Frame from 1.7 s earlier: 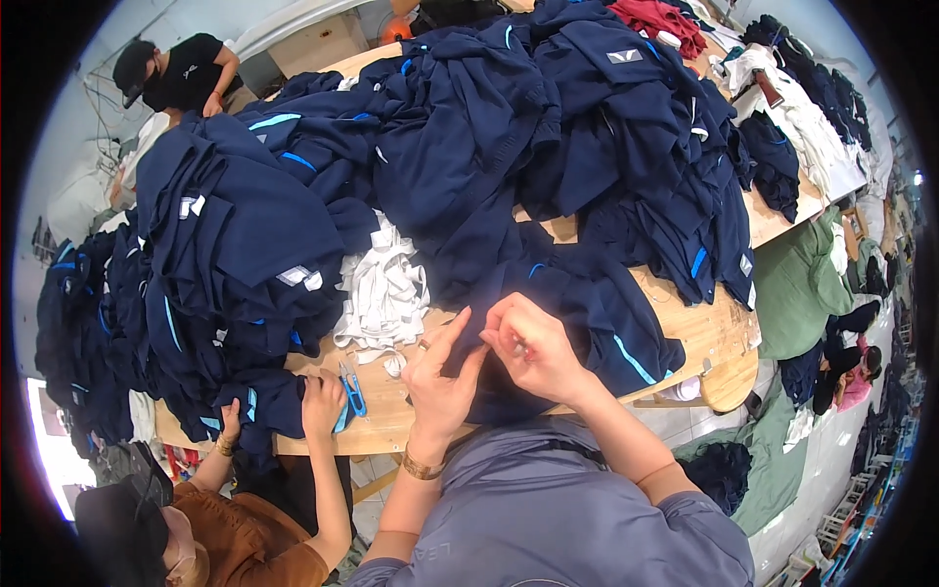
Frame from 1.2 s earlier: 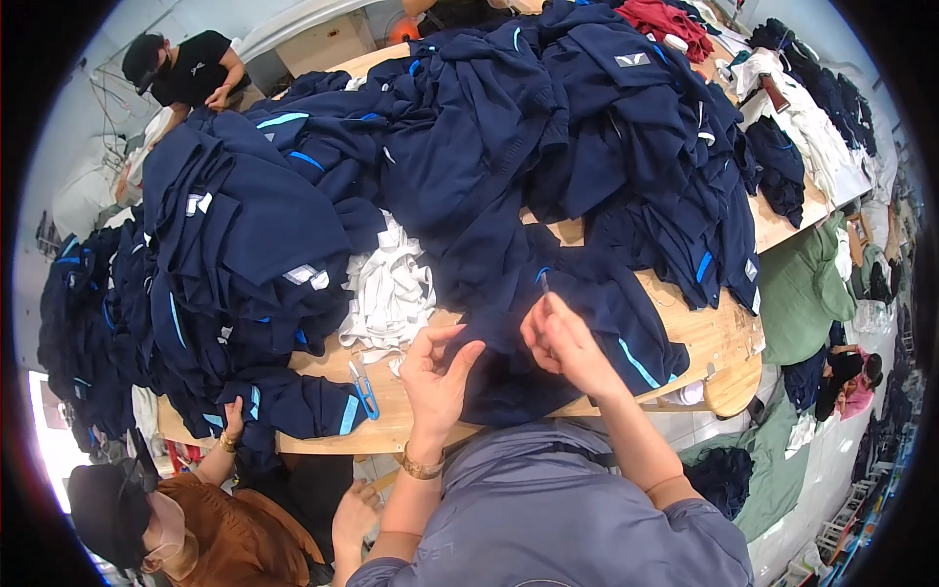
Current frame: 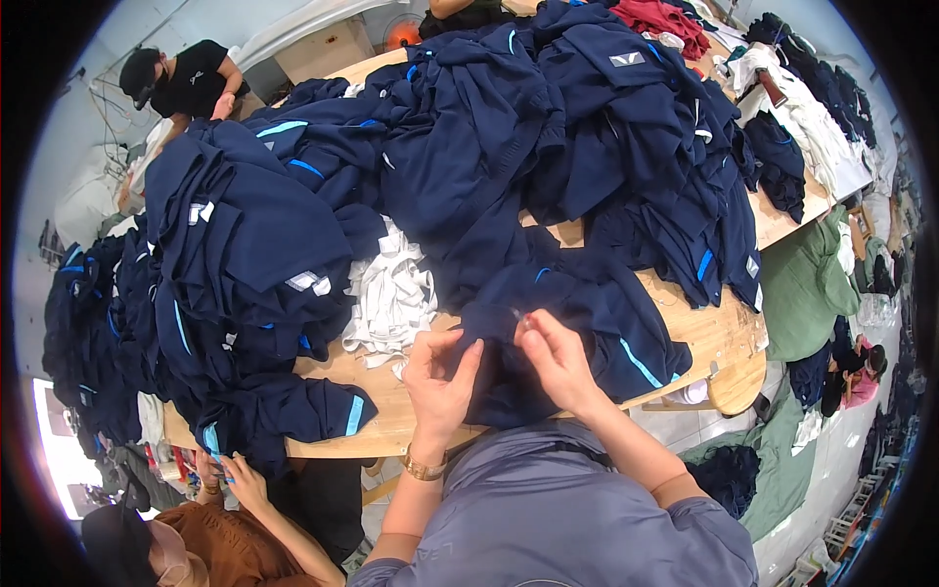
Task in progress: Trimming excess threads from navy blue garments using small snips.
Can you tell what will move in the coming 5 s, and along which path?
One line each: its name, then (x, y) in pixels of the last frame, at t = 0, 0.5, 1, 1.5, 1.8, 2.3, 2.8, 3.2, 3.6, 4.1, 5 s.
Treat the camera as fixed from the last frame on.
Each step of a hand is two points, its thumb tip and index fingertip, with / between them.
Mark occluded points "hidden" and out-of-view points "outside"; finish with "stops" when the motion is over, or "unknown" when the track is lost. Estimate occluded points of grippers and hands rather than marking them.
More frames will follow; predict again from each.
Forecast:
red-handled thread snips: (521, 320) (499, 345) (523, 317) (597, 261) (606, 261) (594, 264) (561, 291) (514, 319) (506, 342) (525, 312) (620, 288)
navy shorts with bright blue stripe: (502, 349) (502, 354) (499, 345) (518, 346) (510, 351) (526, 343) (515, 349) (507, 358) (509, 373) (514, 367) (530, 343)
left hand: (477, 349)/(459, 334) (475, 352)/(460, 340) (482, 344)/(461, 326) (481, 358)/(472, 316) (452, 352)/(454, 311) (502, 343)/(499, 308) (498, 345)/(480, 338) (493, 360)/(470, 341) (492, 366)/(469, 343) (502, 367)/(480, 332) (490, 345)/(487, 323)
right hand: (517, 336)/(523, 342) (492, 362)/(519, 357) (493, 347)/(517, 315) (549, 282)/(576, 284) (563, 276)/(587, 281) (564, 289)/(580, 287) (531, 314)/(554, 299) (507, 339)/(537, 328) (505, 357)/(534, 343) (505, 337)/(529, 315) (563, 306)/(601, 292)

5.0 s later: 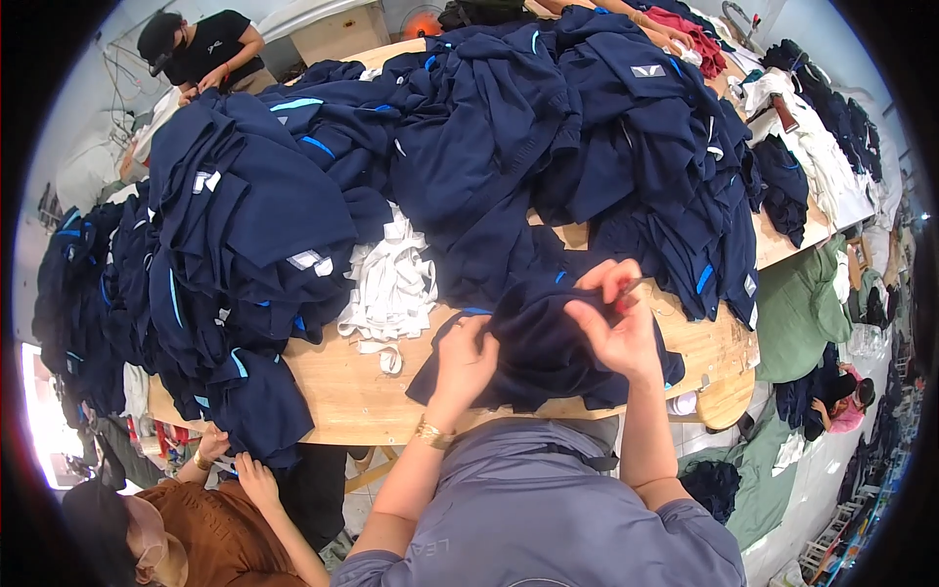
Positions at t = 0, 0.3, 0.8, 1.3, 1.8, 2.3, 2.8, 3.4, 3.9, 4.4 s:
red-handled thread snips: (628, 292) (632, 257) (584, 282) (556, 328) (585, 314) (619, 298) (657, 279) (764, 228) (645, 319) (502, 359)
navy shorts with bright blue stripe: (531, 340) (517, 337) (503, 327) (507, 333) (526, 308) (528, 306) (514, 304) (483, 261) (485, 317) (485, 317)
left hand: (490, 339)/(488, 317) (433, 325)/(463, 308) (429, 296)/(446, 288) (483, 365)/(482, 387) (438, 330)/(461, 302) (431, 332)/(458, 308) (406, 312)/(422, 303) (264, 263)/(215, 260) (465, 503)/(471, 470) outside
right hand: (570, 305)/(609, 295) (593, 260)/(621, 261) (552, 285)/(577, 275) (530, 341)/(553, 335) (618, 291)/(595, 269) (618, 293)/(592, 275) (604, 293)/(633, 286) (700, 191)/(732, 209) (642, 322)/(649, 323) (496, 374)/(507, 358)

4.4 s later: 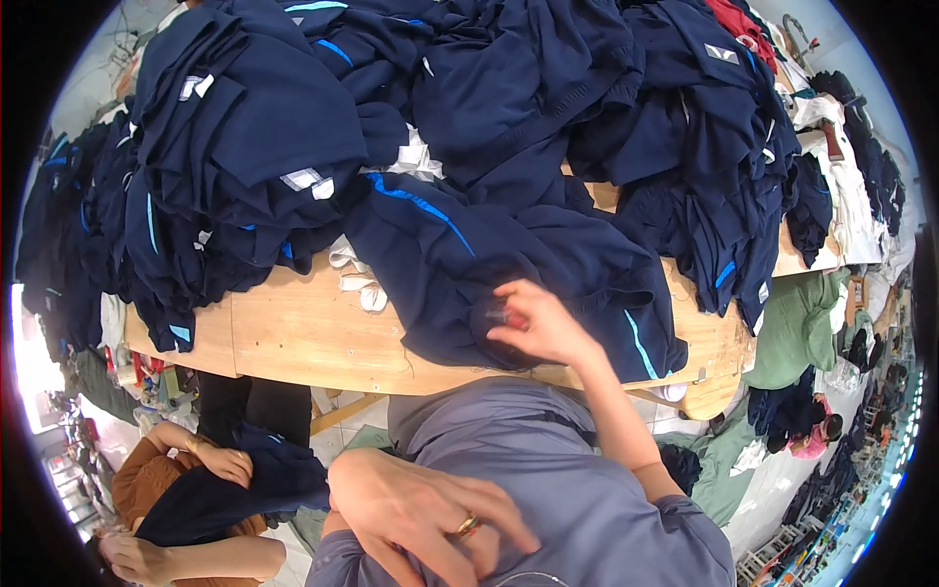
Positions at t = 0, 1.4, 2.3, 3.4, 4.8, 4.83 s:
red-handled thread snips: (506, 316) (532, 372) (533, 284) (555, 270) (505, 312) (505, 312)
navy shorts with bright blue stripe: (477, 279) (499, 277) (494, 269) (491, 281) (503, 270) (503, 270)
left hand: outside (427, 236)/(428, 234) (453, 278)/(479, 279) (441, 307)/(437, 308) (448, 271)/(462, 275) (449, 272)/(463, 276)
right hand: (498, 331)/(511, 315) (533, 348)/(544, 347) (516, 302)/(543, 302) (534, 283)/(557, 288) (496, 331)/(529, 322) (496, 332)/(529, 322)

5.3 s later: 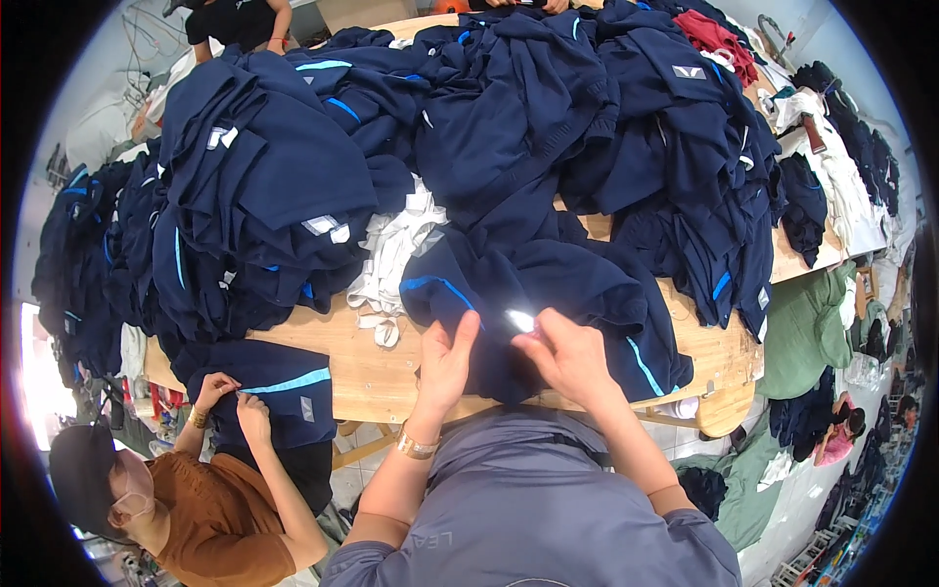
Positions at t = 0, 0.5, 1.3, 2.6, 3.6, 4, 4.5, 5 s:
red-handled thread snips: (528, 326) (576, 292) (549, 304) (609, 306) (585, 335) (550, 321) (525, 321) (541, 309)
navy shorts with bright blue stripe: (502, 308) (503, 320) (505, 321) (524, 326) (531, 317) (528, 315) (523, 309) (519, 313)
left hand: (463, 312)/(473, 319) (398, 284)/(391, 283) (440, 300)/(445, 292) (441, 309)/(428, 289) (467, 301)/(475, 311) (468, 307)/(474, 315) (468, 317)/(479, 304) (468, 317)/(477, 304)
right hand: (515, 342)/(544, 339) (563, 303)/(582, 315) (526, 318)/(542, 327) (596, 313)/(605, 307) (577, 329)/(589, 331) (532, 339)/(555, 336) (512, 338)/(542, 330) (531, 323)/(555, 325)

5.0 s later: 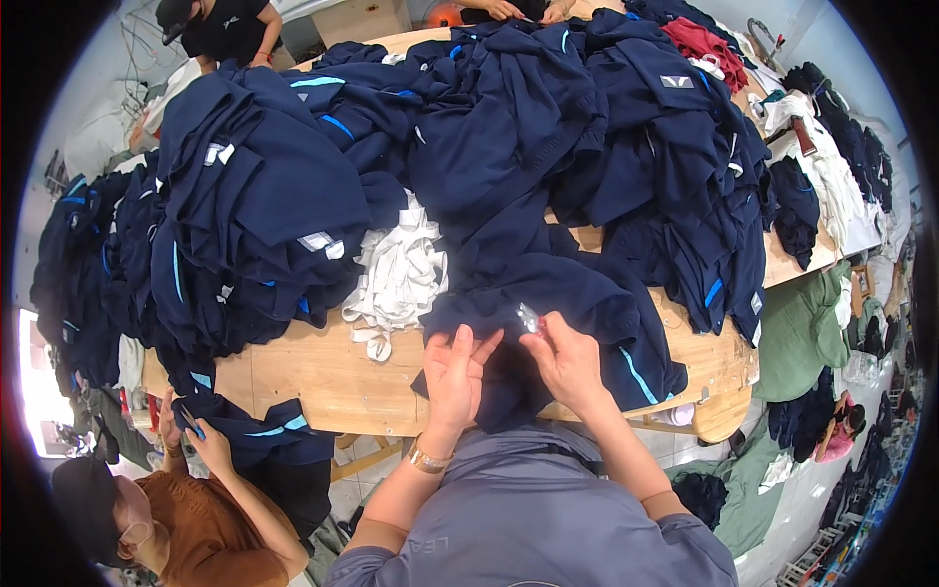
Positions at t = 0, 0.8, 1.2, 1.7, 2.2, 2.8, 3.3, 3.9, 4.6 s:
red-handled thread snips: (533, 321) (515, 336) (514, 338) (514, 334) (544, 332) (576, 289) (567, 308) (533, 337) (566, 307)
left hand: (460, 330)/(469, 318) (465, 331)/(472, 330) (460, 330)/(471, 328) (465, 330)/(475, 334) (488, 337)/(503, 333) (461, 311)/(479, 315) (463, 314)/(475, 319) (476, 318)/(472, 332) (484, 318)/(479, 334)
right hand: (523, 336)/(547, 336) (507, 352)/(536, 349) (501, 359)/(533, 349) (503, 348)/(537, 346) (514, 337)/(533, 329) (536, 306)/(557, 311) (539, 323)/(558, 321) (517, 359)/(552, 346) (532, 332)/(539, 323)

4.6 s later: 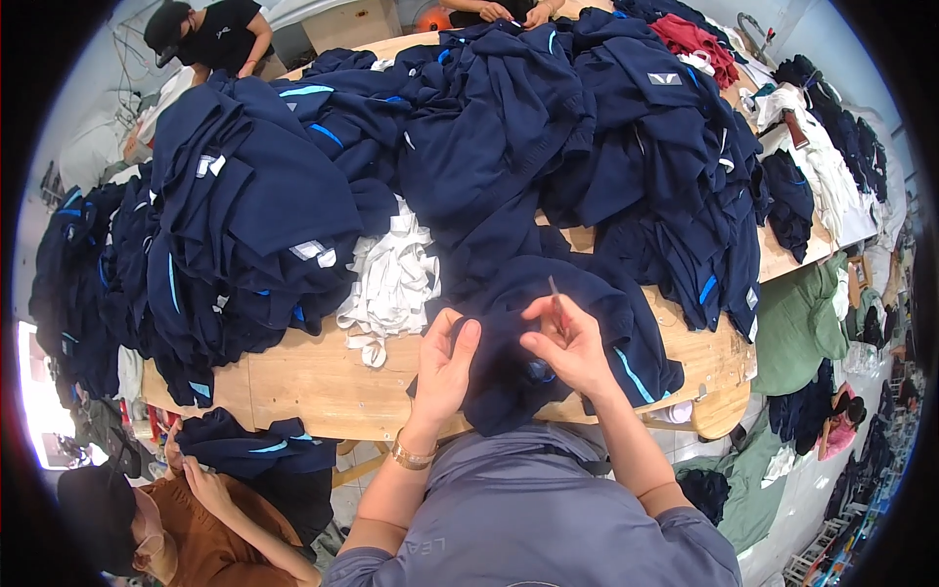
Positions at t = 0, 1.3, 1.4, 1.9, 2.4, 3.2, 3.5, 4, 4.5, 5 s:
red-handled thread snips: (558, 308) (529, 335) (527, 338) (537, 297) (605, 253) (645, 302) (652, 320) (568, 278) (630, 300) (686, 322)
navy shorts with bright blue stripe: (506, 340) (503, 343) (503, 345) (509, 344) (517, 335) (527, 344) (530, 343) (520, 317) (471, 272) (503, 324)
left hand: (476, 322)/(471, 338) (476, 321)/(473, 335) (478, 323)/(475, 335) (475, 314)/(477, 326) (458, 308)/(456, 297) (459, 426)/(459, 415) (476, 284)/(468, 285) (487, 330)/(469, 303) (368, 280)/(343, 255) (452, 390)/(435, 377)
right hand: (524, 334)/(531, 325) (525, 353)/(548, 341) (524, 356)/(548, 341) (529, 317)/(527, 309) (585, 265)/(584, 271) (632, 327)/(630, 329) (645, 325)/(634, 337) (551, 293)/(562, 278) (587, 235)/(592, 226) (662, 316)/(661, 312)

